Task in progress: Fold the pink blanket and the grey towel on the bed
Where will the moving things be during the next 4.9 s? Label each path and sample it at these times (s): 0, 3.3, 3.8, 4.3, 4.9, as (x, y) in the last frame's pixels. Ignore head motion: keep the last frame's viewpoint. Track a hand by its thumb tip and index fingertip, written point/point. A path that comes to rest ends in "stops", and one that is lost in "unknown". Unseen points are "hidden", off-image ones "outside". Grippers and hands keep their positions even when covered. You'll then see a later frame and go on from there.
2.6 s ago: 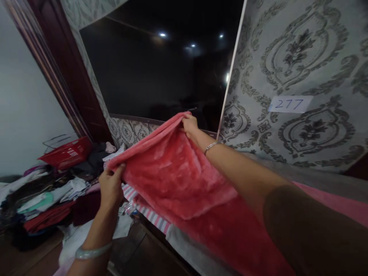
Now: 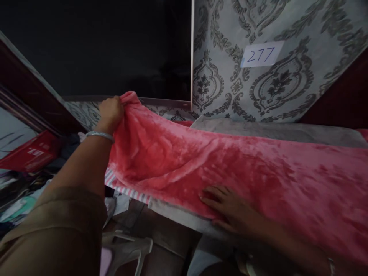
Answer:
pink plush blanket: (253, 180) (215, 175) (230, 176) (263, 185) (267, 189)
left hand: (124, 102)/(117, 105) (134, 171)/(138, 159) unknown
right hand: (211, 218)/(199, 197) (183, 108)/(180, 106) (206, 137)/(206, 131) (238, 134)/(240, 125) (243, 137)/(248, 128)

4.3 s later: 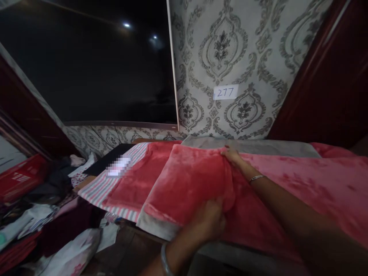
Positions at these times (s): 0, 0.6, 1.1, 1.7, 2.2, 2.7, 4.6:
pink plush blanket: (241, 195) (246, 199) (244, 196) (255, 195) (264, 196) (260, 195) (236, 192)
left hand: (222, 217)/(229, 200) (245, 226)/(245, 202) (159, 199)/(155, 191) (162, 201)/(154, 192) (162, 180)/(161, 179) unknown
right hand: (220, 151)/(221, 143) (224, 154)/(228, 145) (231, 188)/(232, 169) (234, 205)/(233, 181) (235, 202)/(233, 181) (235, 185)/(235, 171) (221, 152)/(219, 150)

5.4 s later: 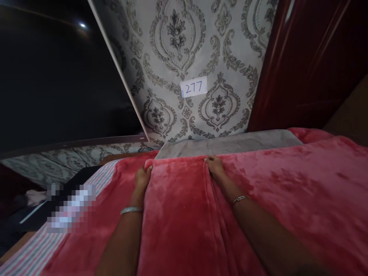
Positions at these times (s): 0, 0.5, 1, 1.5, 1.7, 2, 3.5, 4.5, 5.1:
pink plush blanket: (230, 211) (232, 205) (239, 213) (245, 213) (247, 211) (246, 215) (237, 225) (235, 223) (233, 229)
left hand: (150, 167)/(148, 169) (163, 165)/(159, 156) (164, 165)/(160, 159) (167, 195)/(165, 179) (172, 218)/(170, 196) (173, 218)/(171, 198) outside/(168, 255) outside outside
right hand: (203, 159)/(202, 160) (183, 167)/(187, 153) (190, 169)/(195, 158) (191, 197)/(191, 176) (193, 220)/(191, 195) (218, 228)/(210, 204) (216, 273)/(201, 246) outside/(202, 251) outside/(200, 250)

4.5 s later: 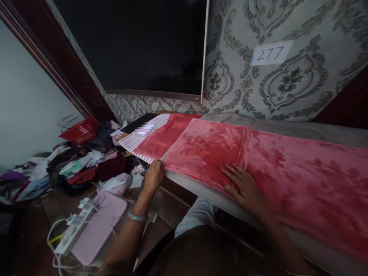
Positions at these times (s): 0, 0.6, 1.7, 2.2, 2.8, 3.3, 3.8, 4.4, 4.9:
pink plush blanket: (253, 161) (251, 162) (257, 159) (257, 158) (261, 155) (263, 152) (262, 150) (258, 152) (261, 159)
left hand: (162, 164)/(164, 166) (160, 164)/(162, 158) (206, 162)/(209, 153) (224, 153)/(225, 145) (268, 159)/(273, 150) (267, 159)/(272, 151) (267, 159)/(272, 151) (269, 161)/(274, 152) (298, 159)/(298, 154)
right hand: (224, 184)/(220, 169) (223, 184)/(219, 168) (236, 193)/(230, 179) unknown

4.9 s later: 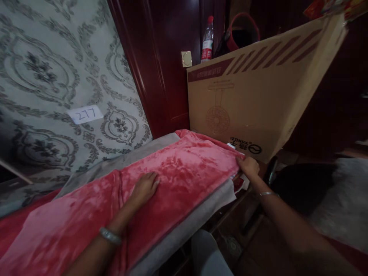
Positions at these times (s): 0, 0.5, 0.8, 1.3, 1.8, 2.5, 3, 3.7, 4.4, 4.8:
pink plush blanket: (141, 199) (151, 191) (158, 189) (168, 182) (179, 176) (172, 183) (168, 179) (149, 190) (138, 203) (133, 210)
left hand: (156, 180)/(158, 174) (168, 149)/(165, 151) (166, 147)/(165, 149) (183, 139)/(182, 139) (186, 133)/(187, 133) (181, 137)/(179, 140) (182, 140)/(179, 138) (186, 163)/(186, 156) (169, 188)/(169, 175) (134, 170)/(146, 166)

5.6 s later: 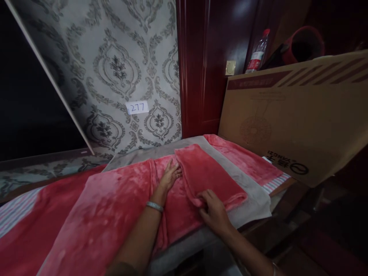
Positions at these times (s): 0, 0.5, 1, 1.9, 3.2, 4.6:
left hand: (179, 164)/(173, 158) (180, 165)/(173, 157) (175, 160)/(175, 151) (166, 169)/(165, 161) unknown
right hand: (204, 205)/(196, 198) (204, 221)/(195, 206) (206, 216)/(193, 205) (195, 232)/(180, 222) (239, 203)/(229, 192) (239, 203)/(233, 196)

